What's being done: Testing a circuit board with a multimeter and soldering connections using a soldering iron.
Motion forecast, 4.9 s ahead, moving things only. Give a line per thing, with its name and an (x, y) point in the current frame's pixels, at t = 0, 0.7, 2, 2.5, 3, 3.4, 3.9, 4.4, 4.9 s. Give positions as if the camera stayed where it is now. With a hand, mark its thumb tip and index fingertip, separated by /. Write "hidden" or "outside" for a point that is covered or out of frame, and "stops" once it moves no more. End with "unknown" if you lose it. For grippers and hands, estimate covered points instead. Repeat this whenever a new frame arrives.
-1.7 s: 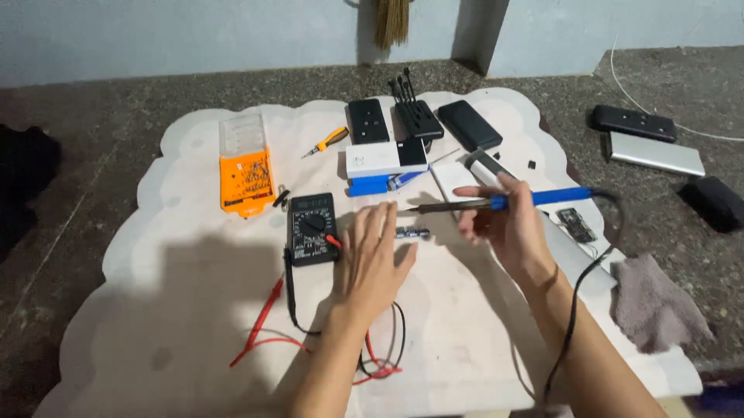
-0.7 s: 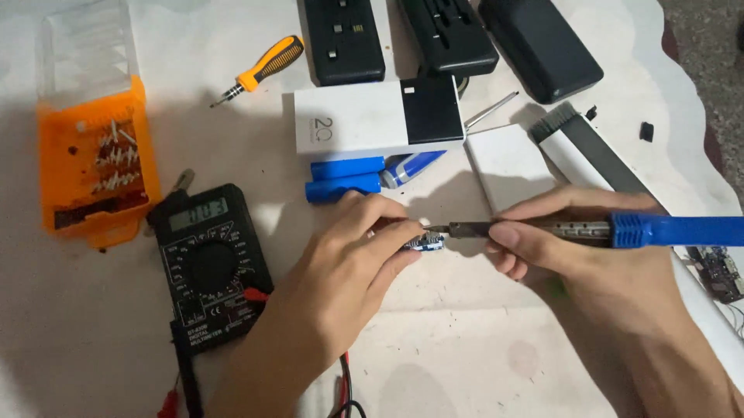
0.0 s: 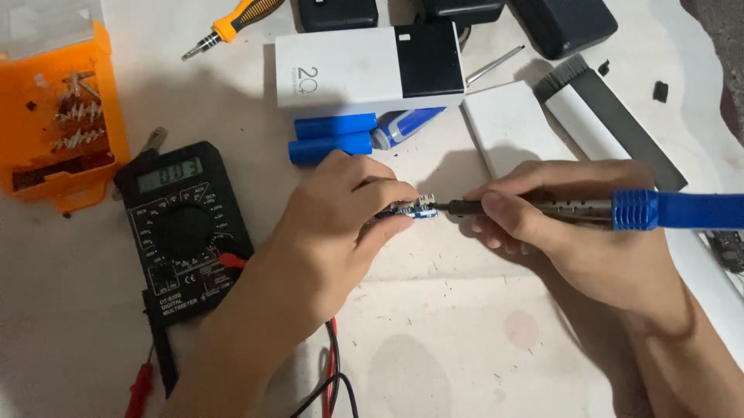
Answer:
blue soldering iron: (634, 210) (629, 210) (652, 218) (666, 195) (618, 227) (593, 226) (584, 217) (607, 206) (627, 222)
right hand: (486, 196)/(477, 212) (486, 210)/(474, 211) (572, 192)/(559, 143) (701, 202)/(695, 175) (700, 208)/(653, 223) (648, 235)/(628, 218) (652, 205)/(603, 208) (652, 186)/(617, 196) (660, 205)/(665, 226)

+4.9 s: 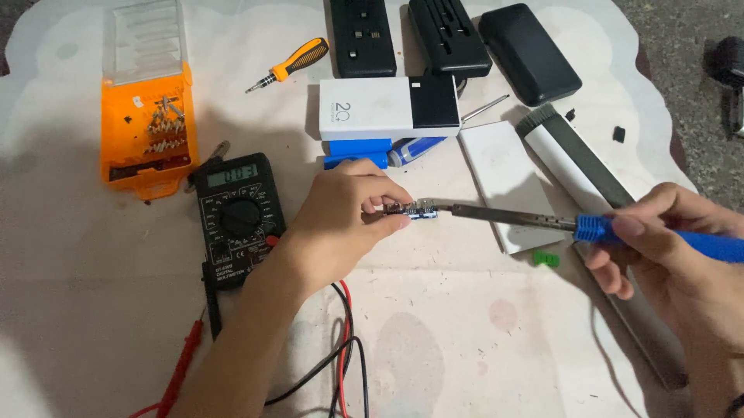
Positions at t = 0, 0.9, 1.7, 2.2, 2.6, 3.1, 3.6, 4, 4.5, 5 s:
blue soldering iron: (592, 229) (582, 225) (578, 220) (582, 218) (581, 219) (582, 224) (585, 221) (580, 222) stops
right hand: (615, 215)/(621, 232) (611, 207)/(593, 215) (602, 222)/(585, 208) (607, 210)/(619, 228) (611, 208)/(618, 228) (611, 206)/(623, 236) (618, 207)/(631, 240) (611, 204)/(616, 232) stops

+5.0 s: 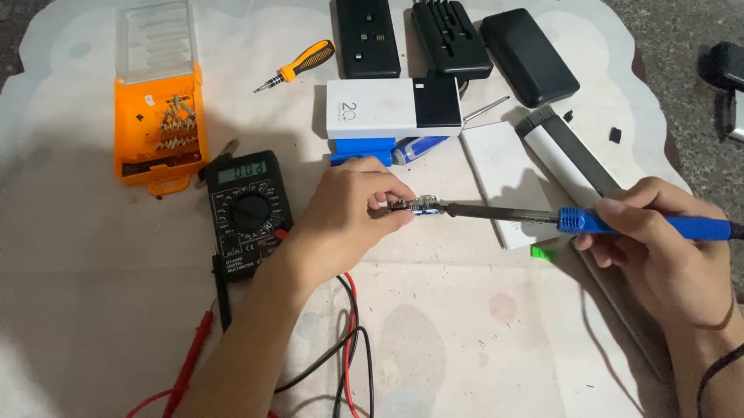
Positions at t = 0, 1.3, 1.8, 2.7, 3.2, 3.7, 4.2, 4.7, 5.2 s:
blue soldering iron: (574, 221) (575, 223) (574, 223) (574, 222) (574, 219) (574, 216) (581, 213) (625, 209) (607, 207)
right hand: (603, 203)/(610, 232) (573, 228)/(571, 224) (571, 228)/(573, 221) (573, 230)/(574, 220) (594, 203)/(581, 217) (591, 201)/(618, 228) (617, 172)/(634, 225) (666, 164)/(641, 224) (662, 168)/(629, 223)

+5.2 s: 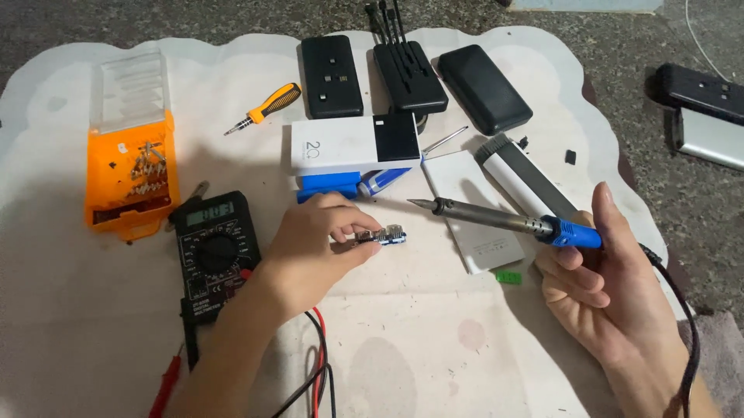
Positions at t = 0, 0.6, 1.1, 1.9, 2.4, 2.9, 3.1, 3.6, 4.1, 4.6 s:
blue soldering iron: (558, 231) (546, 232) (532, 235) (526, 240) (534, 240) (530, 243) (523, 242) (532, 237) (527, 230) (520, 244)
right hand: (605, 191)/(578, 247) (593, 191)/(571, 245) (578, 194)/(569, 245) (562, 200)/(585, 255) (568, 198)/(596, 255) (565, 203)/(583, 253) (558, 204)/(578, 255) (569, 197)/(591, 251) (573, 198)/(572, 240) (563, 206)/(564, 248)

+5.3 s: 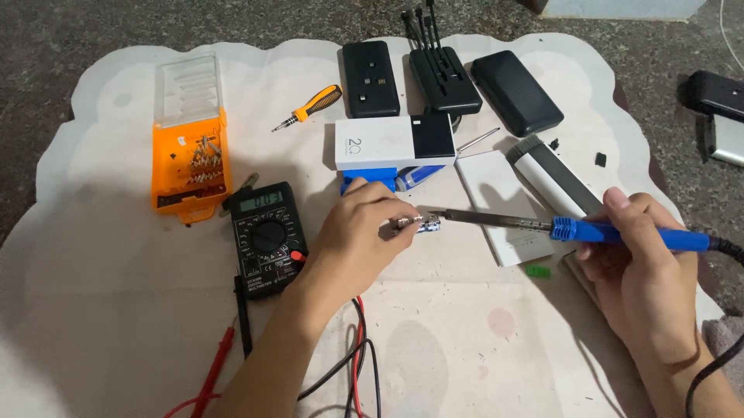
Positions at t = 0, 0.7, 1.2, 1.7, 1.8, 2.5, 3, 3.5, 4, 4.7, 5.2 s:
blue soldering iron: (566, 229) (558, 232) (547, 232) (544, 233) (545, 229) (547, 238) (554, 238) (555, 239) (560, 233) stops
left hand: (416, 226)/(417, 217) (408, 215)/(415, 207) (408, 217)/(415, 197) (407, 218)/(421, 202) (407, 216)/(421, 202) (409, 218)/(419, 206) (414, 221)/(414, 211) (418, 222)/(418, 204) stops
right hand: (613, 192)/(609, 236) (596, 194)/(612, 243) (584, 196)/(600, 244) (580, 197)/(598, 247) (580, 194)/(599, 243) (579, 197)/(606, 249) (583, 203)/(612, 243) (582, 203)/(613, 248) (593, 197)/(612, 240) stops

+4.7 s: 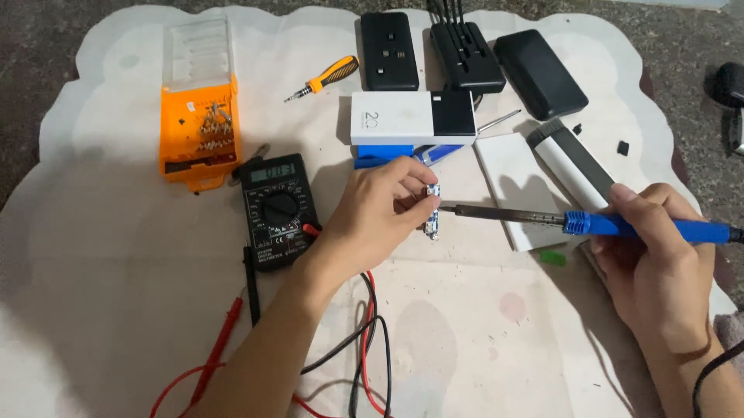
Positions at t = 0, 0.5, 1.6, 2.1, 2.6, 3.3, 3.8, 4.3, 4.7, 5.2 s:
blue soldering iron: (580, 223) (581, 223) (463, 337) (419, 337) (493, 290) (578, 199) (585, 203) (652, 213) (534, 318) (525, 324)
small blue circuit board: (432, 211) (431, 212) (429, 214) (422, 211) (424, 202) (429, 195) (432, 197) (441, 203) (472, 246) (469, 255)
left hand: (437, 201)/(435, 188) (437, 201)/(434, 187) (431, 203)/(426, 194) (431, 203)/(421, 196) (424, 192)/(416, 184) (426, 188)/(414, 182) (429, 188)/(420, 179) (441, 187)/(440, 177) (479, 228)/(485, 207) (481, 225)/(485, 210)
right hand: (618, 187)/(636, 236) (620, 189)/(639, 234) (454, 346)/(464, 364) (395, 346)/(423, 382) (514, 285)/(532, 320) (617, 156)/(631, 206) (630, 153)/(640, 201) (738, 156)/(710, 195) (514, 246)/(490, 235) (488, 255)/(476, 254)

